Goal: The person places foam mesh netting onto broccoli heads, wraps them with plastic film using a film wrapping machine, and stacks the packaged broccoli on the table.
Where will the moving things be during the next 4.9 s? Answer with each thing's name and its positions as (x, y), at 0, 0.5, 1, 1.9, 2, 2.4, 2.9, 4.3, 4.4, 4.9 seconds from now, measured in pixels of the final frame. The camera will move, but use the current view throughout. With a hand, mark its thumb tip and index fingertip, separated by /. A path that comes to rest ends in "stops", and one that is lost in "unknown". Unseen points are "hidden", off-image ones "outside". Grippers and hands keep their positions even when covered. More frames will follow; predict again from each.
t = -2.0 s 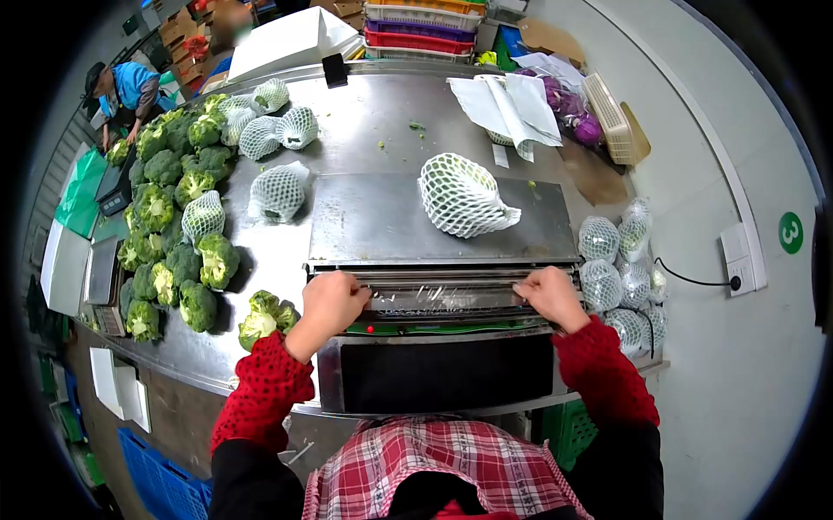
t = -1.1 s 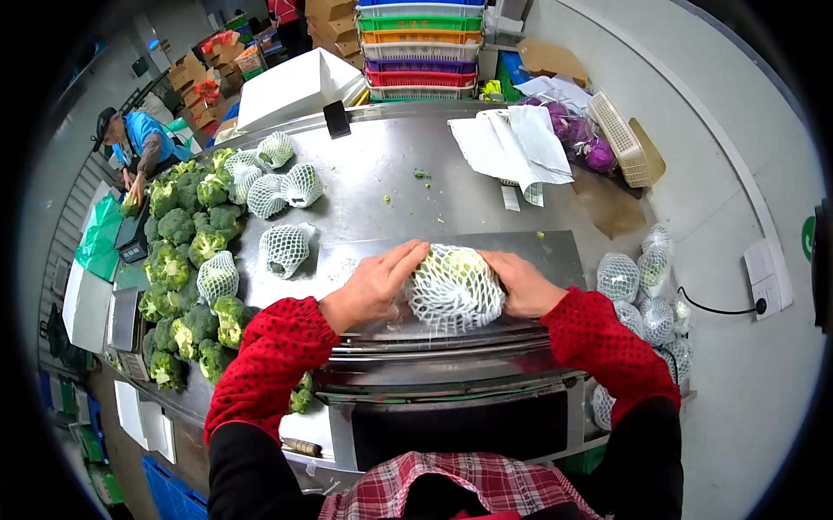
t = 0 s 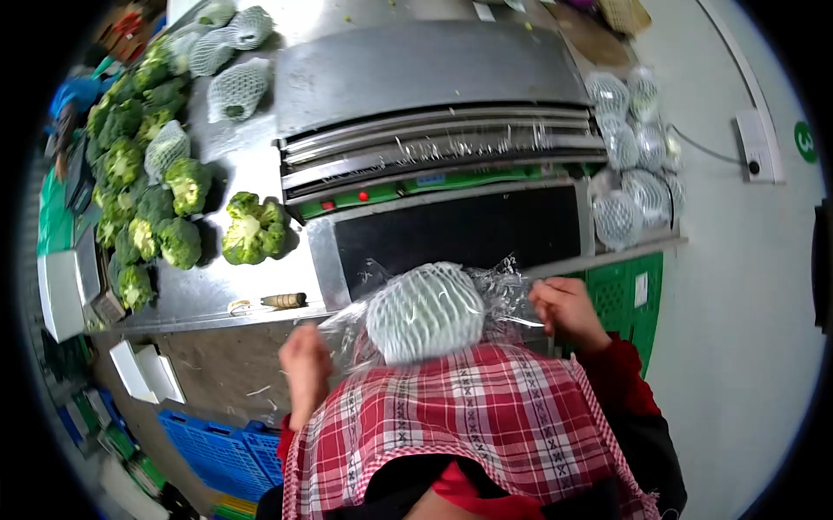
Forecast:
broccoli in white foam net: (426, 313) (453, 367) (642, 156) (654, 124) stops
broccoli in white foam net: (238, 90) (238, 90) (238, 90) (382, 18) (413, 55) (403, 45) (403, 45) (427, 305) (429, 309) (426, 360)
clear plastic wrapping film: (429, 309) hidden hidden hidden hidden (433, 141) (390, 11) (439, 298) (438, 306) hidden
left hand: (316, 322)/(326, 337) (453, 339)/(453, 295) (421, 123)/(395, 60) (326, 3)/(323, 22) (372, 25)/(366, 45) (331, 152)/(299, 173) (254, 20)/(251, 36) (313, 313)/(330, 332) (361, 313)/(364, 324) (431, 321)/(418, 319)
right hand: (531, 278)/(529, 296) (452, 319)/(433, 306) (682, 163)/(653, 141) (405, 2)/outside (437, 34)/(448, 6) (538, 129)/(557, 139) outside (557, 266)/(550, 287) (516, 292)/(516, 308) (427, 300)/(414, 292)

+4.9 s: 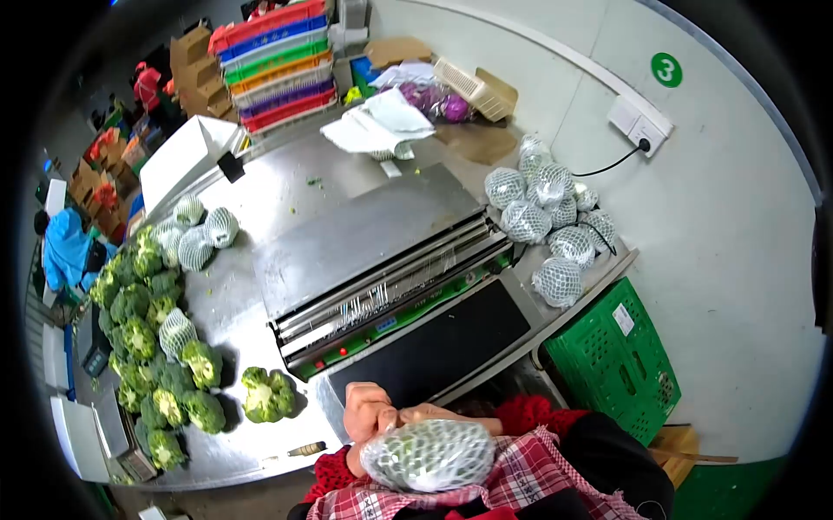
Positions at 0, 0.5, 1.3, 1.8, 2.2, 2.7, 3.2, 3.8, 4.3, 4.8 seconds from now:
broccoli in white foam net: (428, 455) (507, 383) (559, 236) stops
broccoli in white foam net: (220, 227) (220, 227) (218, 215) (245, 168) (278, 214) (278, 214) (322, 227) (387, 350) (392, 347) (369, 364)
clear plastic wrapping film: hidden hidden hidden hidden hidden (357, 306) (333, 241) (390, 341) (396, 344) (382, 363)
left hand: (405, 413)/(397, 416) (463, 332)/(471, 344) (232, 223)/(212, 212) (253, 206)/(233, 206) (315, 260)/(290, 257) (278, 352)/(282, 372) (300, 250)/(300, 227) (376, 378)/(371, 366) (315, 396)/(327, 399) (315, 399)/(327, 405)
right hand: (396, 399)/(388, 398) (523, 327)/(486, 325) (576, 201)/(589, 194) (300, 197)/(300, 164) (381, 209)/(383, 191) (455, 256)/(468, 267) (366, 210)/(347, 202) (434, 333)/(415, 324) (453, 313)/(449, 310) (450, 308)/(452, 321)

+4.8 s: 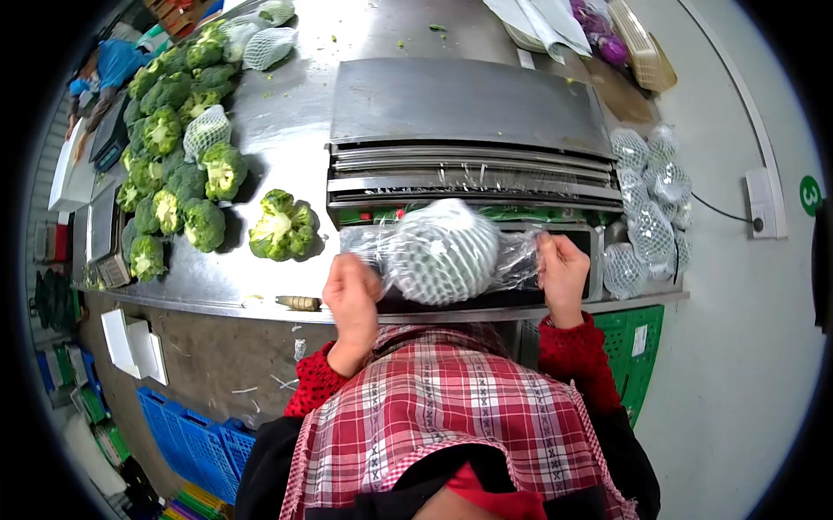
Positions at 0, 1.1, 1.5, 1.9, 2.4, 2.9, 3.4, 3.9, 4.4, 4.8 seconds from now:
broccoli in white foam net: (441, 253) (379, 323) (393, 322) (397, 314) (409, 349) (456, 421) (486, 345) (640, 127) hidden hidden
clear plastic wrapping film: (449, 256) (403, 317) (412, 319) (416, 305) (424, 347) hidden hidden hidden hidden hidden
left hand: (348, 264)/(360, 277) (277, 339)/(294, 357) (312, 324)/(324, 342) (295, 331)/(311, 350) (384, 337)/(393, 334) (470, 385)/(448, 286) (458, 373)/(478, 293) (291, 93)/(269, 87) (285, 51)/(268, 26) (254, 41)/(244, 44)
right hand: (547, 237)/(541, 252) (499, 256)/(493, 272) (503, 267)/(501, 287) (502, 230)/(494, 243) (494, 324)/(492, 332) (440, 313)/(442, 308) (524, 332)/(492, 299) (661, 121)/(658, 117) (622, 134)/(619, 118) (622, 125)/(627, 114)

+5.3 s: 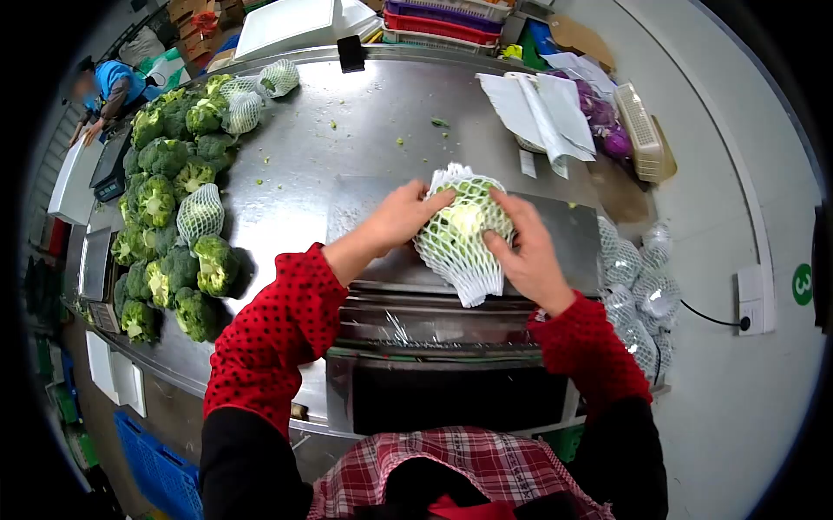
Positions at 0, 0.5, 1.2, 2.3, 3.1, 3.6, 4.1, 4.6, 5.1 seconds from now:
broccoli in white foam net: (465, 231) (466, 227) (470, 236) (418, 454) (440, 519) (650, 296) (637, 271) (632, 276) (634, 279)
broccoli in white foam net: (200, 214) (200, 214) (200, 214) (200, 214) (200, 214) (200, 214) (219, 203) (253, 193) (289, 160)
clear plastic wrapping film: hidden (458, 330) (470, 254) (444, 458) hidden hidden hidden hidden hidden
left hand: (450, 183)/(436, 195) (369, 317)/(349, 324) (422, 229)/(447, 204) (314, 442)/(324, 461) outside/(476, 494) (274, 263)/(247, 239) (211, 206)/(193, 207) (244, 183)/(220, 195) (252, 169)/(262, 131)
right hand: (488, 233)/(497, 186) (545, 322)/(556, 333) (526, 226)/(521, 201) (542, 431)/(535, 440) (455, 478)/(428, 461) (674, 311)/(672, 293) (642, 274)/(667, 265) (638, 296)/(658, 271) (585, 273)/(606, 228)

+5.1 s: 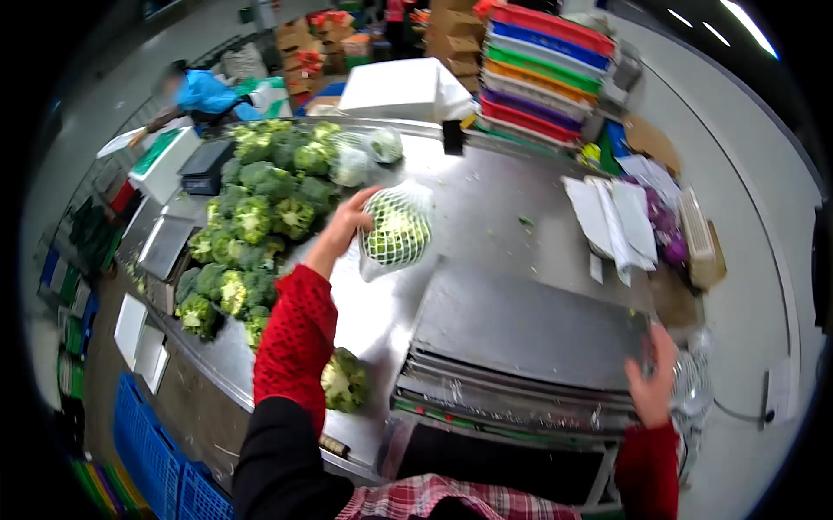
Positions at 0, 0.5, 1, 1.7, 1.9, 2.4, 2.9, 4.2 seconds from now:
broccoli in white foam net: (396, 227) (525, 313) (531, 327) (531, 327) (531, 327) (539, 370) (484, 464) outside
clear plastic wrapping film: hidden hidden (528, 412) (555, 347) (539, 337) (551, 387) (508, 470) hidden
left hand: (371, 228)/(384, 197) (528, 319)/(510, 284) (461, 381)/(436, 367) (447, 283)/(440, 299) (477, 307)/(484, 296) (515, 383)/(541, 349) (429, 468)/(448, 470) outside
right hand: (633, 367)/(656, 329) (558, 327)/(573, 297) (609, 402)/(615, 399) (658, 349)/(655, 366) (591, 326)/(591, 318) (580, 407)/(592, 356) (556, 497)/(539, 490) outside/(495, 519)

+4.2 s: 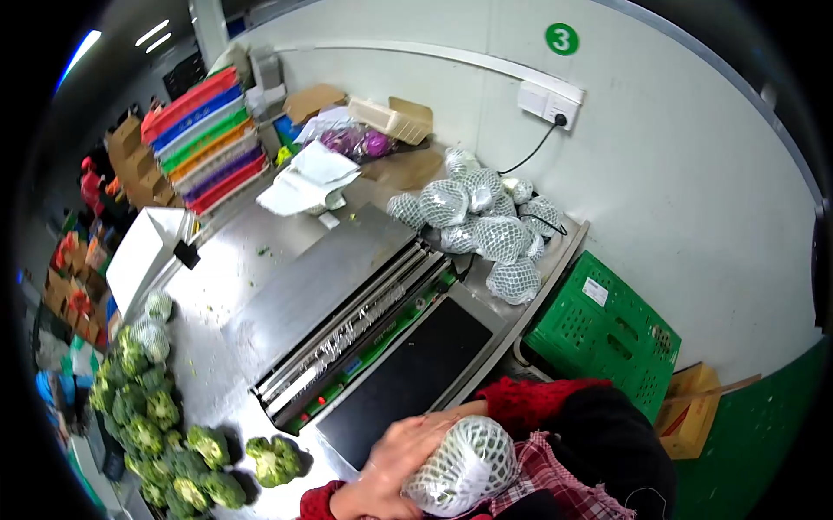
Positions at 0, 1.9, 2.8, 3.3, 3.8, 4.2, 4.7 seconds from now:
broccoli in white foam net: (152, 341) hidden (172, 343) (197, 306) (194, 301) (208, 271) (207, 279)
broccoli in white foam net: (158, 305) (158, 305) (158, 305) (157, 304) (161, 304) (172, 332) (246, 409)

